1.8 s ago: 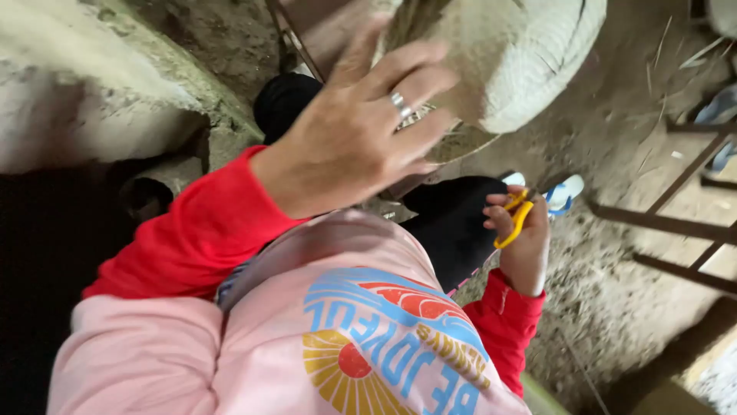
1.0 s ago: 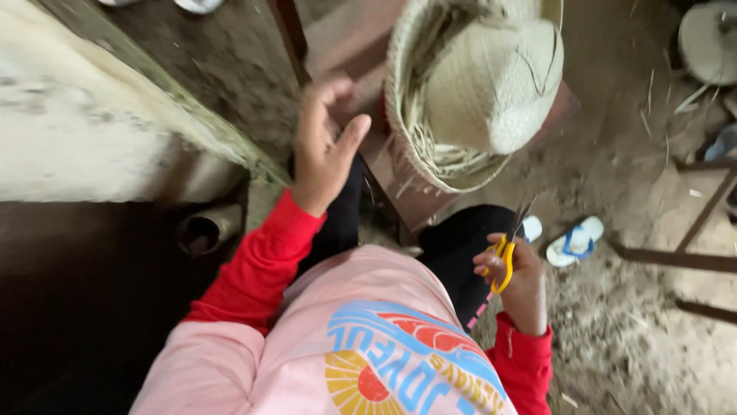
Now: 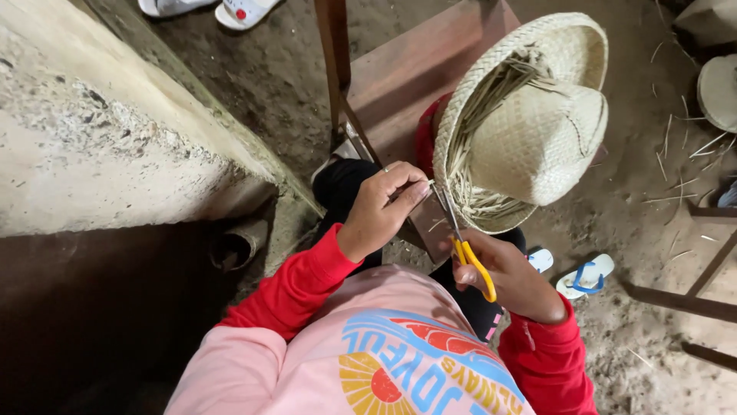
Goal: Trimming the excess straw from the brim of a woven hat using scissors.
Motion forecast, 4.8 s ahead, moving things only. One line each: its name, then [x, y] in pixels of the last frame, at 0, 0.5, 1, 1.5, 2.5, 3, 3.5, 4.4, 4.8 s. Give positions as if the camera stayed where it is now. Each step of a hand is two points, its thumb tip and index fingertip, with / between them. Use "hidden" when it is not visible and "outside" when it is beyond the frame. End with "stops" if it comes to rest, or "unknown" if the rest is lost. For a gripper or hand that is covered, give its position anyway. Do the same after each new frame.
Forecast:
yellow-handled scissors: [461, 242] [455, 224] [461, 230] [473, 253] [479, 242] [471, 243] [462, 229] [492, 266] [475, 247]
left hand: [428, 182]/[429, 190] [428, 183]/[434, 188] [416, 183]/[426, 185] [427, 196]/[424, 201] [420, 192]/[420, 190] [427, 200]/[424, 206] [426, 202]/[422, 210] [433, 210]/[425, 208] [427, 208]/[422, 214]
right hand: [451, 274]/[444, 257] [450, 249]/[438, 239] [447, 261]/[454, 252] [467, 283]/[462, 270] [473, 272]/[471, 260] [465, 274]/[462, 264] [457, 250]/[455, 250] [492, 295]/[485, 283] [475, 276]/[469, 268]

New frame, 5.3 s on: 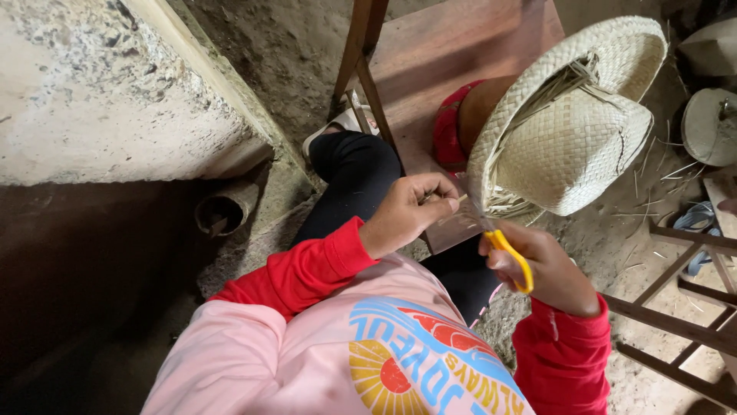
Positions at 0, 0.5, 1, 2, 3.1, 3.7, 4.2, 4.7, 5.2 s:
yellow-handled scissors: [494, 236] [575, 280] [557, 296] [496, 247] [512, 273] [498, 247] [493, 242] [517, 265] [499, 259]
left hand: [455, 204]/[459, 206] [616, 111]/[583, 133] [573, 135]/[571, 134] [461, 206]/[459, 205] [461, 208]/[460, 211] [459, 208]/[460, 211] [459, 207]/[459, 205] [458, 208]/[461, 196] [458, 211]/[458, 212]
right hand: [486, 258]/[487, 261] [579, 314]/[547, 293] [553, 331]/[531, 302] [489, 275]/[480, 260] [505, 308]/[499, 285] [487, 277]/[484, 262] [479, 273]/[482, 258] [504, 298]/[501, 279] [488, 291]/[489, 274]

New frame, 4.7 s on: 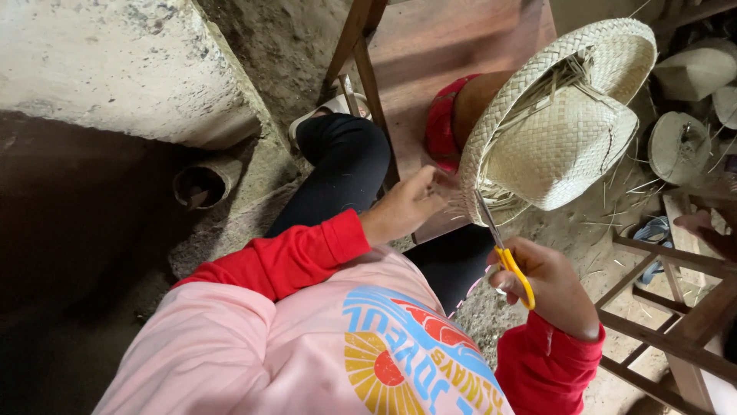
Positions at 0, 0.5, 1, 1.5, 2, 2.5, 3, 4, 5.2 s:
yellow-handled scissors: [503, 252] [486, 246] [487, 234] [499, 266] [482, 240] [507, 252] [520, 277] [480, 248] [491, 264]
left hand: [450, 194]/[453, 183] [449, 197]/[449, 198] [446, 190]/[446, 192] [451, 199]/[448, 195] [451, 198]/[444, 202] [500, 158]/[496, 153] [588, 90]/[601, 88] [444, 202]/[443, 205] [449, 205]/[447, 206]
right hand: [489, 283]/[486, 266] [474, 276]/[475, 261] [474, 263]/[476, 252] [488, 297]/[483, 279] [472, 269]/[473, 254] [492, 285]/[491, 267] [502, 305]/[499, 289] [466, 277]/[465, 251] [478, 290]/[474, 270]

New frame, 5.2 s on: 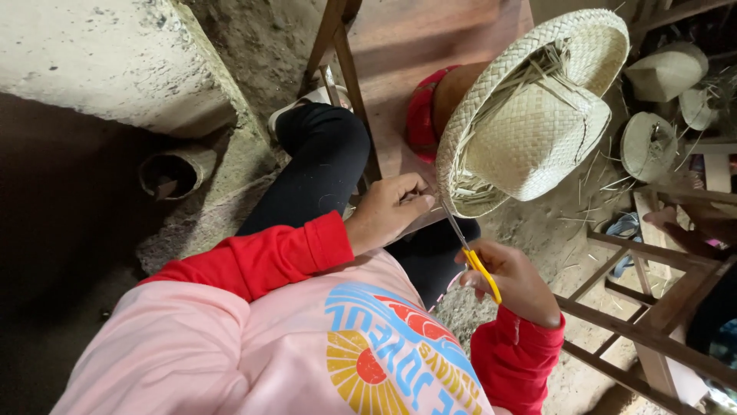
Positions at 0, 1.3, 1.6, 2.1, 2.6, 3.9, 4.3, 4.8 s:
yellow-handled scissors: [471, 256] [479, 253] [501, 242] [471, 228] [498, 237] [487, 207] [487, 243] [477, 213]
left hand: [430, 197]/[428, 198] [668, 77]/[659, 94] [578, 92]/[659, 41] [492, 38]/[496, 28] [457, 151]/[456, 148] [446, 160]/[449, 162] [453, 169]/[452, 163] [451, 179]/[452, 179]
right hand: [458, 283]/[454, 263] [456, 273]/[477, 240] [479, 241]/[516, 226] [458, 220]/[478, 209] [467, 220]/[503, 195] [472, 227]/[462, 220] [479, 278]/[465, 255] [470, 241]/[454, 225]

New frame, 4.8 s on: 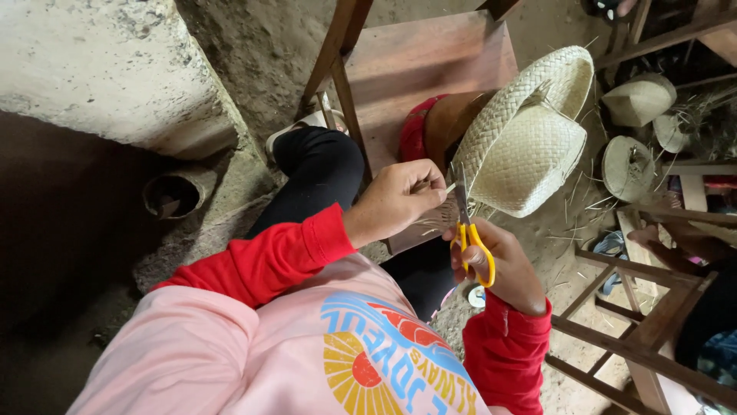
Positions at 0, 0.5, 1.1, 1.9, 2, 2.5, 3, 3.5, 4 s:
yellow-handled scissors: [466, 228] [482, 239] [470, 255] [481, 248] [490, 260] [504, 279] [469, 259] [466, 242] [464, 233]
left hand: [442, 197]/[443, 197] [435, 185]/[436, 184] [444, 192]/[443, 189] [481, 169]/[484, 162] [557, 155]/[541, 162] [550, 133]/[578, 146] [444, 200]/[437, 197] [442, 200]/[439, 203] [443, 203]/[438, 212]
right hand: [461, 254]/[446, 240] [465, 264]/[461, 249] [463, 287]/[452, 267] [464, 271]/[461, 256] [479, 285]/[469, 267] [487, 300]/[482, 285] [458, 288]/[450, 262] [454, 271]/[447, 247] [453, 258]/[450, 239]

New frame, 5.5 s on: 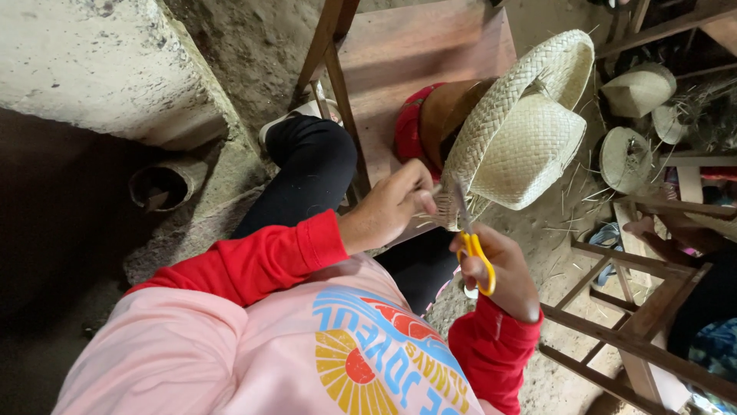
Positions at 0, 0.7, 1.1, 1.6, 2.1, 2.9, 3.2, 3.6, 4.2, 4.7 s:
yellow-handled scissors: [470, 237] [465, 258] [461, 239] [486, 259] [461, 256] [480, 279] [480, 290] [483, 298] [483, 299] [468, 235]
woven straw hat: [519, 127] [519, 127] [519, 127] [519, 127] [519, 127] [519, 127] [519, 127] [519, 127] [519, 127] [513, 141]
left hand: [433, 192]/[433, 193] [436, 203]/[439, 202] [438, 202]/[440, 201] [420, 181]/[421, 183] [437, 205]/[438, 200] [389, 156]/[385, 159] [408, 177]/[395, 173] [620, 67]/[615, 55] [619, 158]/[619, 139] [499, 179]/[474, 115]
right hand: [462, 265]/[454, 246] [453, 289]/[448, 268] [452, 268]/[447, 251] [482, 288]/[466, 266] [452, 286]/[449, 268] [482, 310]/[460, 286] [470, 309]/[462, 297] [472, 319]/[465, 305] [466, 318]/[466, 304] [446, 242]/[477, 223]

